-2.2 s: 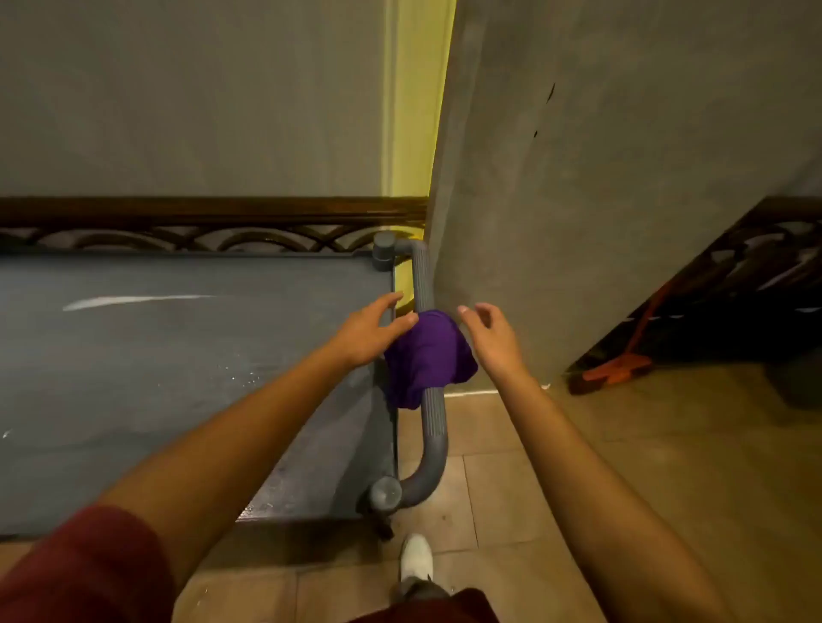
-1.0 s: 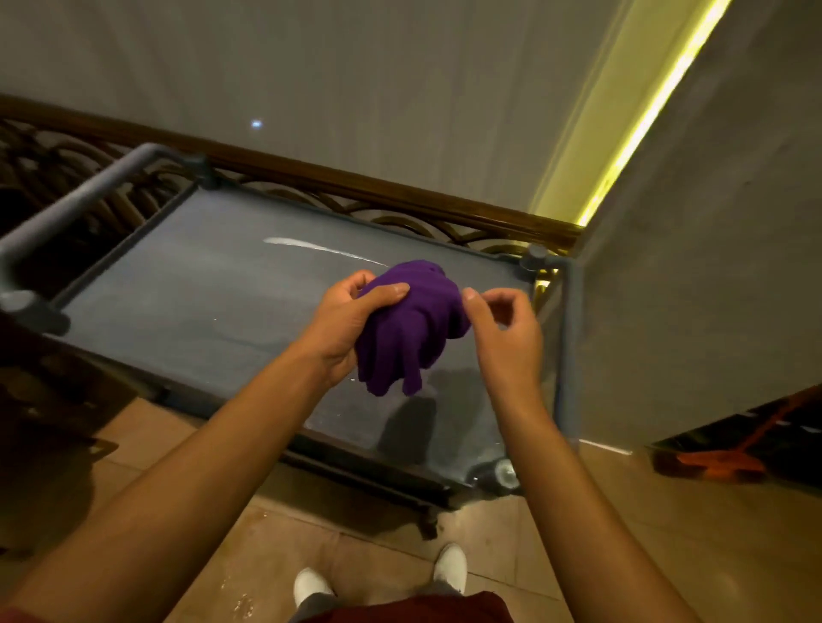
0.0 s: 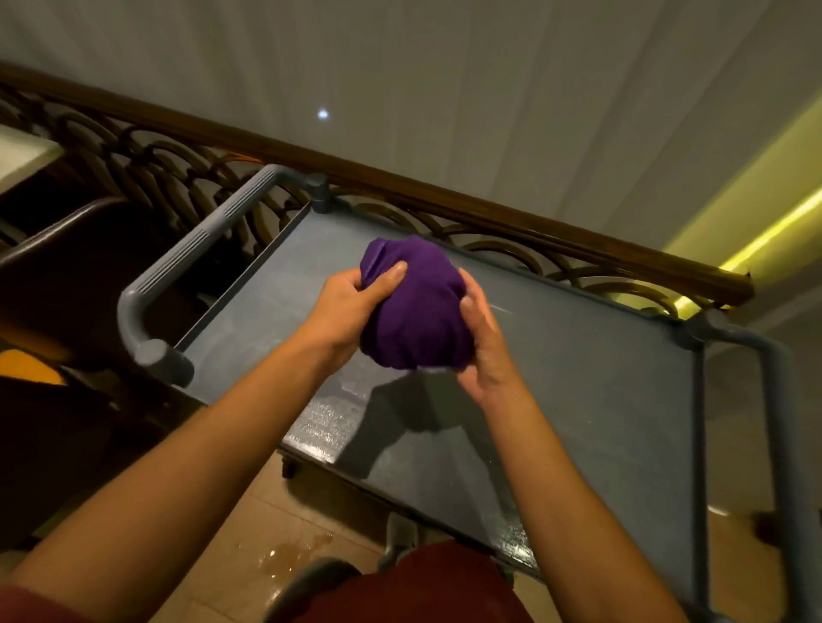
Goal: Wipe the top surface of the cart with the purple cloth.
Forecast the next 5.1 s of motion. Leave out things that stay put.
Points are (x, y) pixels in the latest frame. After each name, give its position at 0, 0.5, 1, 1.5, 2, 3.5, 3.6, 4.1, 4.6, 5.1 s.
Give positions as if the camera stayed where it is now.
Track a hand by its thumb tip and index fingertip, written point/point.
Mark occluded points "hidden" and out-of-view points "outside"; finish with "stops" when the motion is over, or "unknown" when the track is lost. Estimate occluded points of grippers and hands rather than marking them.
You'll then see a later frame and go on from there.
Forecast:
purple cloth: (416, 306) (484, 322) (656, 348) (624, 355) (493, 304) (329, 268) (325, 270) (291, 313) (309, 282) (286, 388)
left hand: (405, 272)/(405, 277) (447, 295)/(437, 272) (456, 374)/(464, 328) (442, 384)/(453, 328) (429, 371)/(440, 328) (279, 351)/(265, 295) (263, 362)/(249, 304) (258, 385)/(244, 315) (261, 414)/(211, 370) (268, 420)/(225, 363)
right hand: (442, 298)/(444, 279) (481, 313)/(499, 306) (646, 373)/(684, 336) (604, 362)/(633, 330) (480, 317)/(500, 281) (305, 272)/(319, 245) (314, 259)/(336, 242) (281, 323)/(288, 301) (303, 284)/(306, 262) (289, 357)/(283, 350)

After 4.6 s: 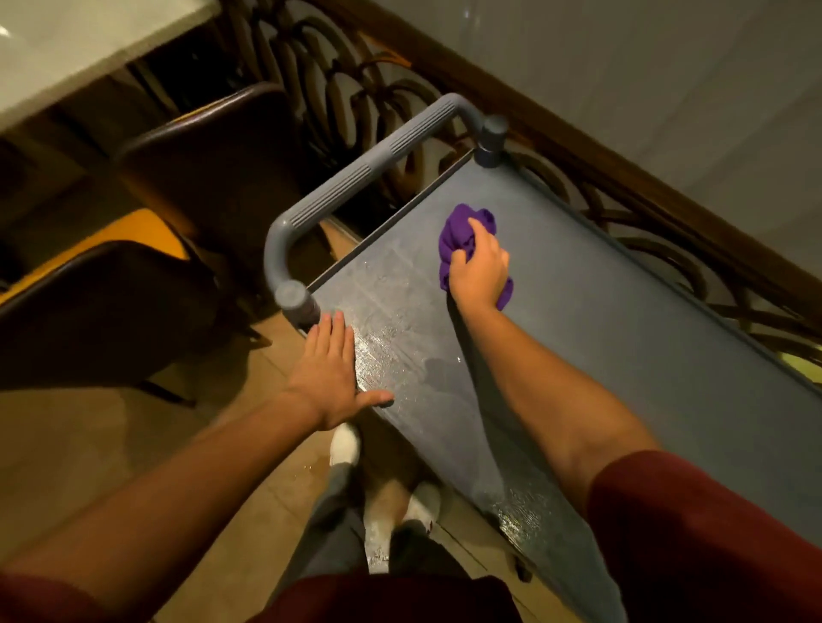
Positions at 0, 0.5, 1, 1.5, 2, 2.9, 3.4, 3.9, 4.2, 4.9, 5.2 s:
purple cloth: (469, 251) (422, 369) (442, 343) (553, 477) (589, 522) (654, 600) (634, 517) outside outside outside (606, 530)
left hand: (395, 390)/(348, 319) (400, 399)/(362, 315) (400, 420)/(369, 322) (418, 431)/(383, 336) (484, 511)/(456, 392) outside/(617, 548) (567, 582)/(528, 458) (572, 587)/(531, 460) (574, 597)/(534, 465) (463, 479)/(434, 369) (464, 469)/(434, 368)
right hand: (462, 252)/(470, 226) (438, 339)/(427, 324) (401, 371)/(410, 349) (539, 490)/(543, 475) (567, 540)/(572, 517) (651, 546)/(672, 508) (567, 546)/(587, 488) outside outside outside (564, 519)/(604, 496)

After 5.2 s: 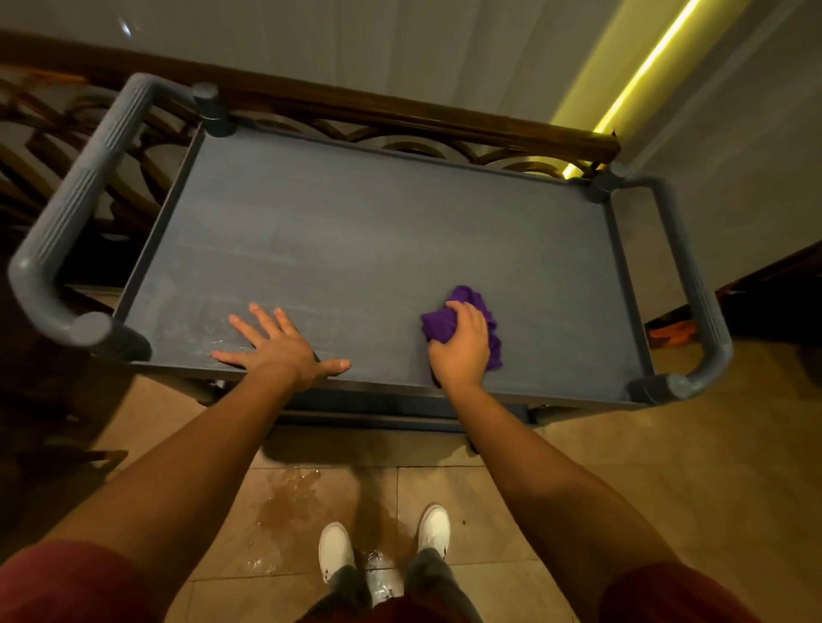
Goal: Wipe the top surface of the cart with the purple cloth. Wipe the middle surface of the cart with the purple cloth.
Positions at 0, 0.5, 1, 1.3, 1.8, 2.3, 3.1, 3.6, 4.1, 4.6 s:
purple cloth: (461, 328) (385, 371) (488, 418) (512, 451) (547, 475) (495, 452) (446, 383) (450, 339) (451, 330) (475, 317)
left hand: (349, 364)/(275, 312) (344, 365)/(276, 311) (469, 374)/(459, 376) (531, 417)/(515, 419) (536, 471)/(539, 439) (508, 431)/(490, 417) (445, 359)/(438, 345) (405, 379)/(385, 350) (361, 381)/(323, 348) (361, 382)/(327, 343)
right hand: (435, 342)/(448, 309) (399, 386)/(379, 354) (496, 426)/(478, 391) (501, 484)/(507, 412) (582, 461)/(543, 446) (500, 441)/(494, 422) (446, 390)/(445, 367) (454, 337)/(454, 329) (455, 330)/(472, 310) (484, 321)/(493, 309)

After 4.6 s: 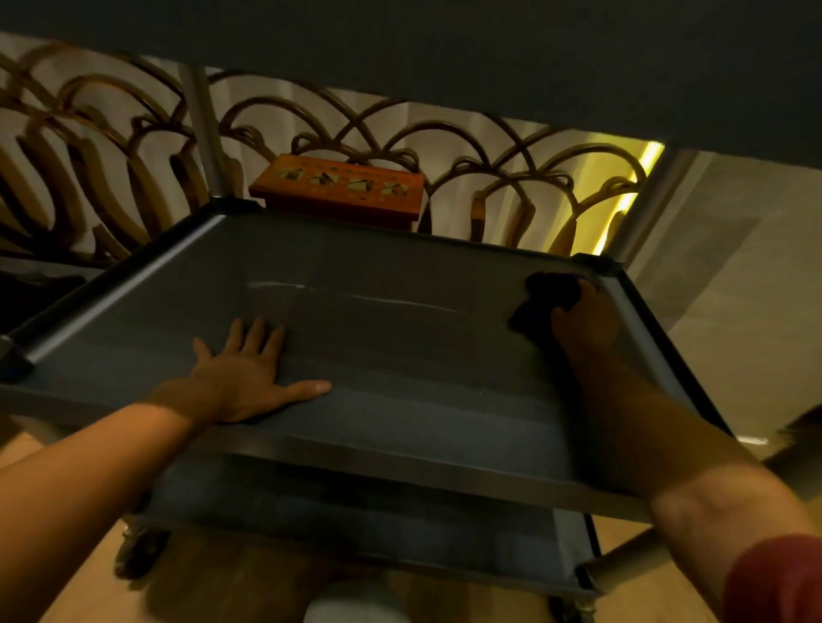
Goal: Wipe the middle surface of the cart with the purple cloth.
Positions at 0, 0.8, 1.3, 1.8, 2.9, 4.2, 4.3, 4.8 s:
purple cloth: (547, 306) (497, 288) (301, 245) (276, 245) (329, 365) (465, 346) (471, 338) (650, 455)
left hand: (323, 380)/(280, 326) (276, 367)/(221, 318) (244, 360)/(199, 318) (189, 364)/(143, 323) (172, 347)/(144, 326) (392, 372)/(375, 340) (396, 374)/(376, 342) (401, 376)/(371, 343)
right hand: (565, 307)/(577, 289) (484, 285)/(527, 268) (312, 243)/(323, 235) (271, 251)/(270, 238) (368, 364)/(334, 377) (437, 350)/(428, 326) (465, 341)/(457, 327) (629, 420)/(641, 419)

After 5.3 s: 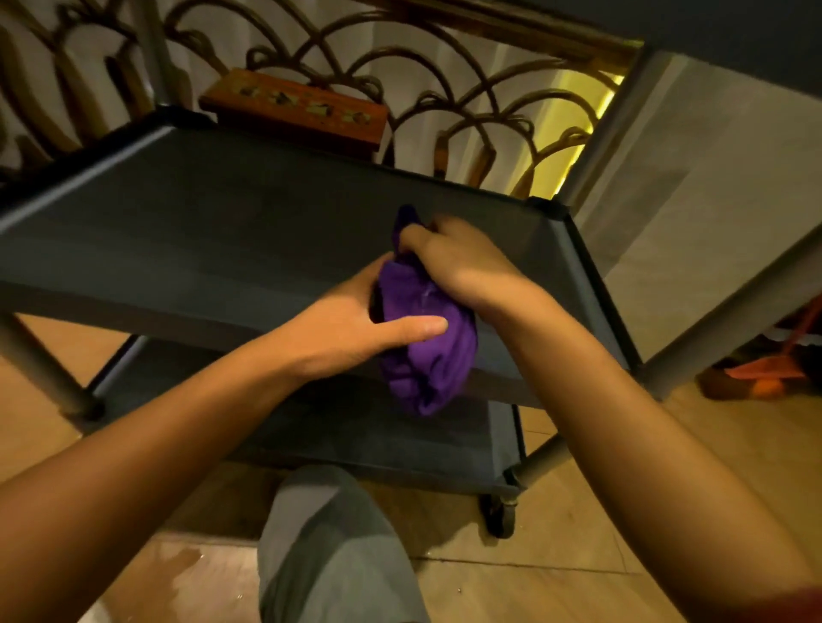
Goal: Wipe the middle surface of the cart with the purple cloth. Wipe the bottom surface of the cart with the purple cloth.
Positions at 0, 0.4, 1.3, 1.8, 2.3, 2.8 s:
purple cloth: (424, 324) (289, 320) (196, 418) (254, 426) (244, 387) (248, 385)
left hand: (443, 326)/(431, 256) (269, 328)/(269, 271) (175, 372)/(123, 301) (134, 426)/(96, 362) (200, 420)/(179, 386) (222, 420)/(185, 374)
right hand: (395, 232)/(401, 243) (289, 275)/(286, 253) (179, 405)/(179, 362) (251, 414)/(258, 384) (246, 405)/(249, 369) (248, 369)/(250, 343)

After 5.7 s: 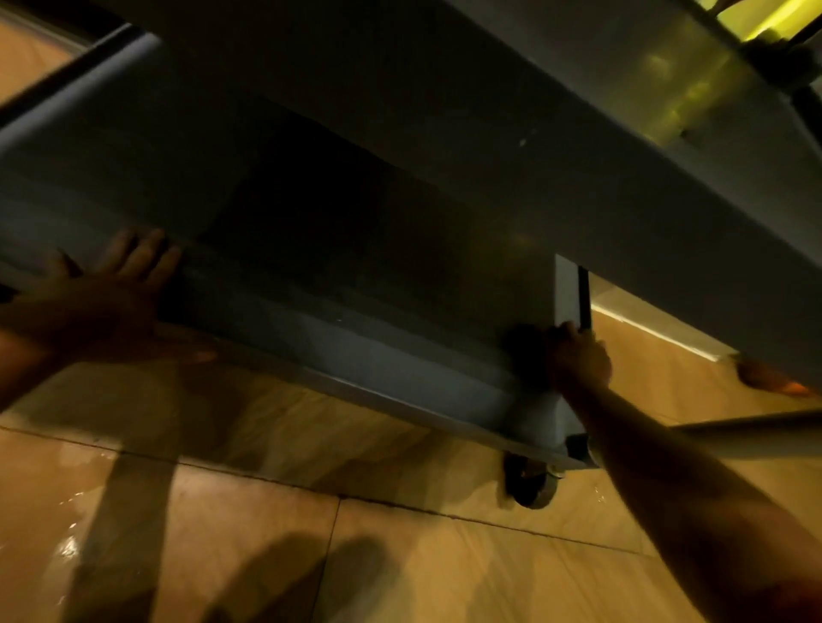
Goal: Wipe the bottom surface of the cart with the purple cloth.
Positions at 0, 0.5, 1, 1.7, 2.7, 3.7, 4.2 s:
purple cloth: (533, 356) (517, 392) (344, 315) (245, 236) (250, 221) (256, 316) (146, 323)
right hand: (542, 339)/(553, 335) (510, 390)/(543, 364) (323, 325)/(364, 300) (207, 262)/(248, 227) (248, 220)/(296, 185) (262, 307)/(268, 305) (153, 263)/(129, 174)

